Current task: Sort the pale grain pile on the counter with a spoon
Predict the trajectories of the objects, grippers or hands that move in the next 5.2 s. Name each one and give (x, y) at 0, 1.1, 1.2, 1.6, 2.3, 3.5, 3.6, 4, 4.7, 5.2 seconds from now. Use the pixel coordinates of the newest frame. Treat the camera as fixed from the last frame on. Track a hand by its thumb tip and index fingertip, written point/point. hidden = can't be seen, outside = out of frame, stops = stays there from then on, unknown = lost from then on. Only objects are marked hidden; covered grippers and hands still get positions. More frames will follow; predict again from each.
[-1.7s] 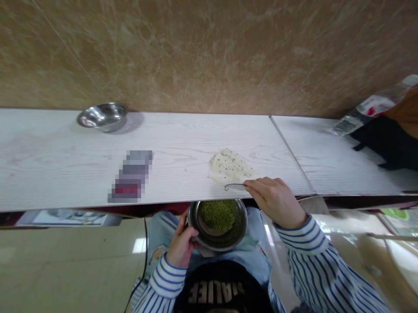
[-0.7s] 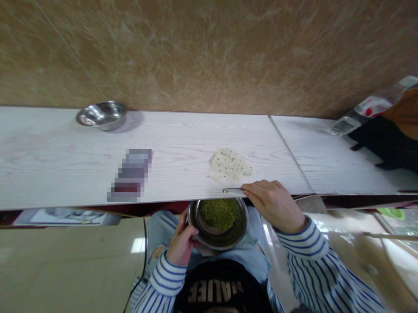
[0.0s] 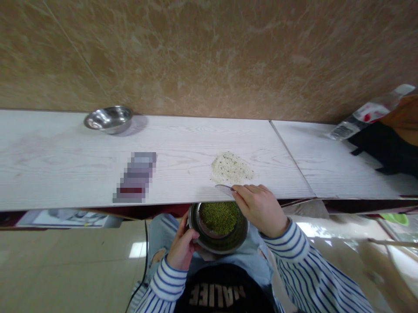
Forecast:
clear plastic spoon: (225, 187) (214, 178) (211, 182) (209, 200) (233, 187) (230, 149) (231, 150) (231, 157) (224, 153) (220, 162)
steel bowl of green mung beans: (218, 225) (209, 222) (208, 223) (204, 224) (216, 222) (216, 221) (216, 221) (219, 223) (217, 223) (220, 225)
left hand: (198, 233)/(192, 209) (188, 230)/(182, 209) (186, 230)/(181, 208) (183, 233)/(177, 210) (195, 228)/(190, 207) (196, 224)/(189, 207) (196, 225)/(190, 207) (200, 228)/(193, 208) (196, 228)/(191, 208) (199, 232)/(192, 209)
right hand: (236, 193)/(233, 190) (224, 182)/(221, 179) (220, 185)/(217, 183) (220, 203)/(214, 201) (245, 192)/(241, 188) (239, 148)/(235, 151) (239, 149)/(235, 152) (241, 156)/(236, 157) (232, 153)/(229, 156) (228, 162)/(223, 163)

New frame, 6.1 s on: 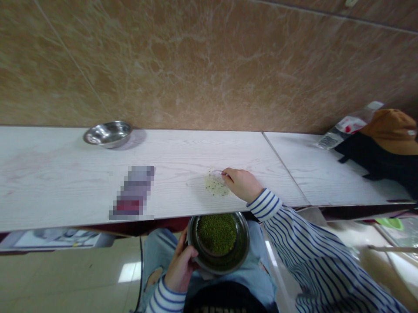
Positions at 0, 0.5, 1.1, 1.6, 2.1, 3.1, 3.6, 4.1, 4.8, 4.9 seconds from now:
clear plastic spoon: (217, 175) (213, 182) (214, 187) (224, 196) (220, 199) (222, 192) (224, 198) (238, 195) (234, 200) (231, 199)
right hand: (224, 175)/(223, 177) (221, 183)/(218, 183) (222, 189)/(219, 188) (235, 199)/(230, 196) (231, 201)/(227, 199) (232, 196)/(229, 193) (235, 201)/(231, 198) (249, 199)/(246, 197) (245, 205)/(242, 203) (242, 204)/(239, 202)

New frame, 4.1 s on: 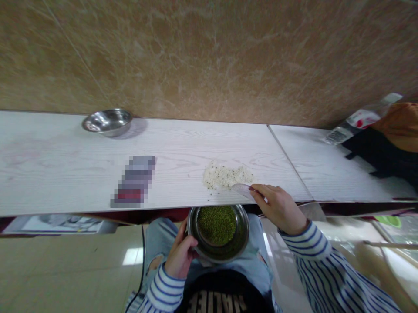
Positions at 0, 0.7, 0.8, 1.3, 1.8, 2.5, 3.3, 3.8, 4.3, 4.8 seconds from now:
clear plastic spoon: (242, 188) (237, 193) (234, 192) (230, 192) (222, 192) (213, 200) (224, 181) (224, 176) (220, 182) (221, 189)
right hand: (253, 192)/(249, 189) (249, 198)/(245, 196) (246, 197)/(242, 194) (241, 197)/(237, 194) (233, 197)/(229, 194) (224, 203)/(220, 201) (234, 182)/(231, 181) (234, 179)/(231, 176) (231, 186)/(228, 183) (233, 192)/(228, 188)

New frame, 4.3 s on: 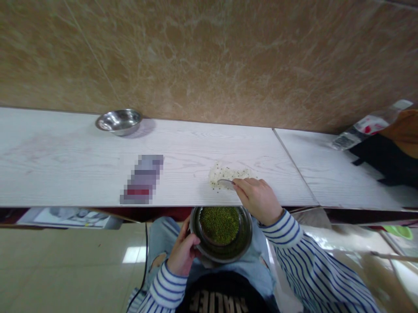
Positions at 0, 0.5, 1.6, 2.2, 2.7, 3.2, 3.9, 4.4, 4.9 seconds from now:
clear plastic spoon: (226, 183) (227, 190) (231, 190) (233, 190) (230, 190) (227, 193) (224, 188) (220, 190) (213, 200)
steel bowl of green mung beans: (221, 230) (220, 230) (219, 230) (221, 230) (220, 231) (219, 230) (217, 230) (215, 229) (211, 229)
left hand: (199, 239)/(194, 214) (198, 239)/(192, 214) (198, 240)/(193, 215) (198, 240)/(192, 215) (198, 240)/(193, 214) (197, 240)/(192, 214) (196, 239)/(191, 215) (193, 238)/(188, 214) (190, 238)/(185, 214)
right hand: (237, 187)/(233, 184) (238, 193)/(234, 189) (242, 194)/(239, 190) (244, 195)/(240, 192) (241, 195)/(238, 191) (239, 196)/(235, 194) (235, 192)/(232, 189) (232, 193)/(228, 190) (225, 203)/(221, 201)

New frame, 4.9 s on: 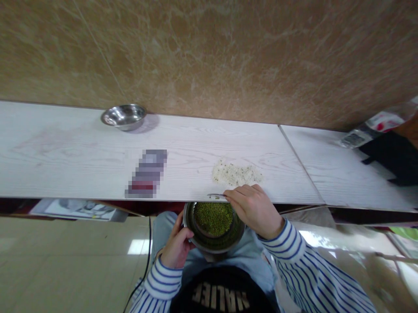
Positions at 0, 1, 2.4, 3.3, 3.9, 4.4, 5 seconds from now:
clear plastic spoon: (217, 196) (230, 179) (221, 178) (222, 187) (231, 186) (230, 189) (228, 191)
right hand: (229, 199)/(225, 197) (241, 183)/(238, 181) (232, 180)/(228, 179) (232, 190)/(228, 188) (243, 190)/(239, 187) (243, 194)/(238, 191) (239, 195)/(235, 192)

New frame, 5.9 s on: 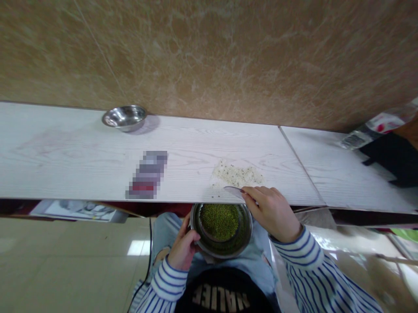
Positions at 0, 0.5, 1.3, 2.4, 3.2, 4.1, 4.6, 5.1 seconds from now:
clear plastic spoon: (234, 190) (222, 193) (222, 184) (223, 189) (250, 183) (271, 171) (264, 176) (257, 174)
steel bowl of green mung beans: (221, 227) (220, 227) (218, 227) (217, 226) (223, 228) (234, 228) (236, 231) (234, 232)
left hand: (199, 235)/(193, 210) (198, 235)/(192, 211) (196, 235)/(191, 211) (194, 234)/(190, 211) (201, 235)/(196, 211) (213, 234)/(207, 209) (215, 237)/(208, 213) (212, 239)/(206, 214)
right hand: (244, 195)/(240, 192) (234, 197)/(230, 194) (232, 190)/(229, 188) (234, 192)/(229, 190) (262, 192)/(257, 187) (278, 174)/(276, 176) (267, 175)/(265, 177) (261, 176)/(259, 175)

